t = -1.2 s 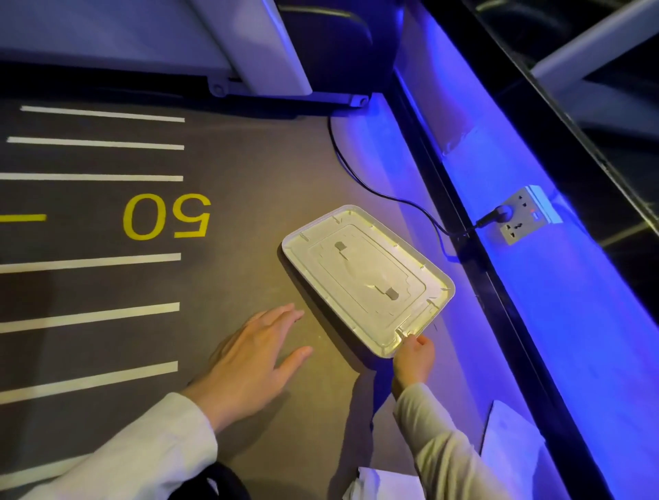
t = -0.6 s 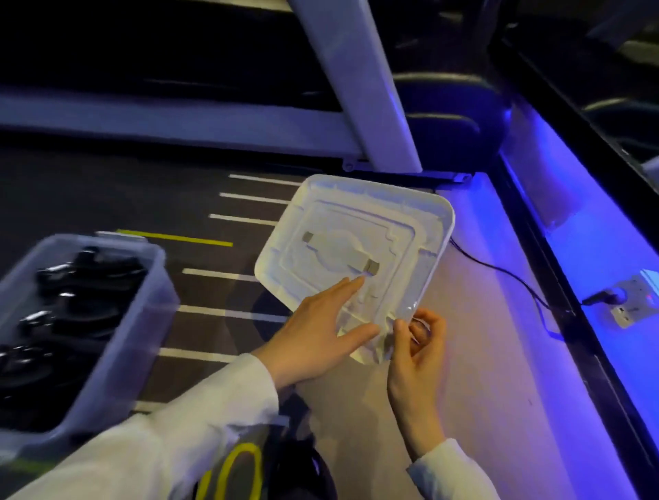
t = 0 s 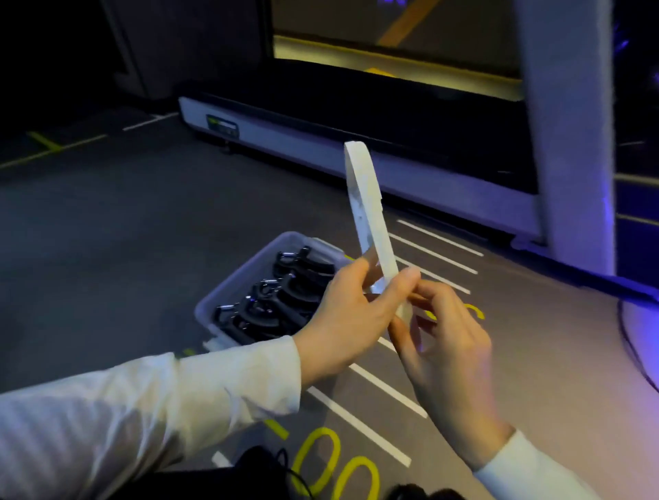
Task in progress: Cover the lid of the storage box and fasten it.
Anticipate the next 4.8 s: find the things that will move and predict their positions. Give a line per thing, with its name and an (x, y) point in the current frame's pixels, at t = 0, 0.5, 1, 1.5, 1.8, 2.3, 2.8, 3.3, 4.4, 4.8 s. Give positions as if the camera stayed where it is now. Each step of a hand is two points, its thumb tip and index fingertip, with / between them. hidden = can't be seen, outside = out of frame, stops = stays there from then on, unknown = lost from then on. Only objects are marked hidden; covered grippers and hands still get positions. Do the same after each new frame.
white plastic box lid: (373, 222) (268, 254) (246, 293) (262, 297) (264, 298) (270, 298) (269, 299) (272, 301) (264, 292) (267, 293)
left hand: (421, 272)/(409, 271) (239, 278)/(251, 272) (207, 328)/(213, 316) (229, 331)/(221, 328) (231, 339)/(210, 337) (225, 327)/(188, 314) (241, 320)/(208, 300) (226, 319)/(182, 310) (218, 338)/(218, 332) (225, 331)/(221, 338)
right hand: (388, 310)/(398, 285) (273, 278)/(274, 265) (337, 252)/(356, 230) (338, 266)/(345, 251) (339, 269)/(345, 250) (342, 266)/(341, 251) (340, 260)/(343, 253) (337, 261)/(336, 250) (234, 323)/(225, 301) (238, 323)/(226, 304)

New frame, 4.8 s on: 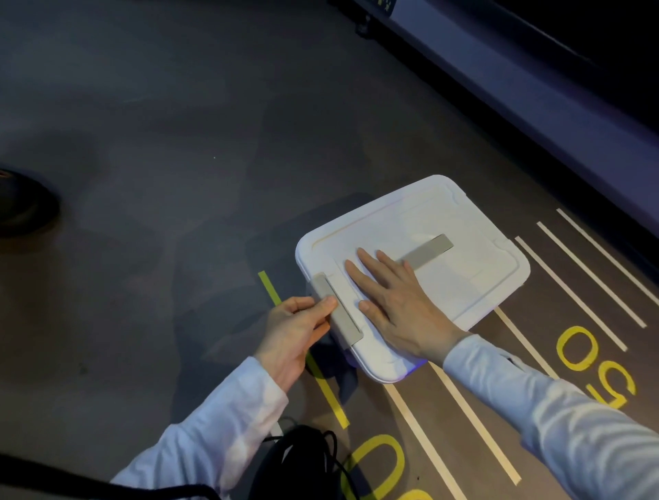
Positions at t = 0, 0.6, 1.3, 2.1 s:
grey box latch: (338, 309) (324, 300) stops
left hand: (338, 296)/(325, 297) (449, 303)/(453, 252) (460, 317)/(459, 265) (459, 317)/(458, 266)
right hand: (358, 295)/(347, 258) (482, 230)/(473, 220) (493, 221)/(482, 221) (489, 229)/(488, 211)

